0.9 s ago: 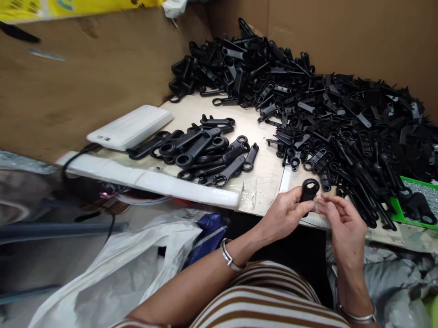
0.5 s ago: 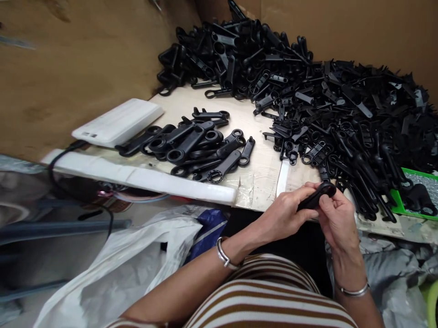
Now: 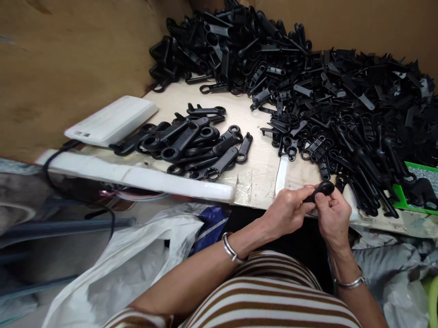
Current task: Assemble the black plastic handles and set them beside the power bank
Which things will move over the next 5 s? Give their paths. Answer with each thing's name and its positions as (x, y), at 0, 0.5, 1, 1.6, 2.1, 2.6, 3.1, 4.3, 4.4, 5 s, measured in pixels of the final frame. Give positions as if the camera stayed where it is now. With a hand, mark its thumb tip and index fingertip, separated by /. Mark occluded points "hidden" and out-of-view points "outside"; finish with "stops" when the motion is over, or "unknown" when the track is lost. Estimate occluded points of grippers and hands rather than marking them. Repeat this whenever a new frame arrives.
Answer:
black plastic ring handle: (318, 192) (252, 141) (250, 137) (236, 140) stops
black plastic handle half: hidden (339, 189) (347, 191) (270, 187) (266, 169) stops
small flat black plastic lever: hidden hidden hidden hidden hidden hidden hidden (291, 162) (290, 162) (301, 176)
left hand: (313, 206)/(325, 194) (241, 159)/(249, 140) (251, 141)/(256, 132) (273, 179)/(282, 180) (270, 170)/(273, 159) (266, 166)/(273, 162) stops
right hand: (316, 193)/(313, 189) (347, 197)/(353, 191) (348, 207)/(349, 196) (291, 154)/(290, 145) (307, 126)/(305, 118) (273, 134)/(272, 133) (289, 154)/(294, 148) (293, 170)/(292, 164) (294, 168)/(291, 161) (307, 181)/(302, 176)

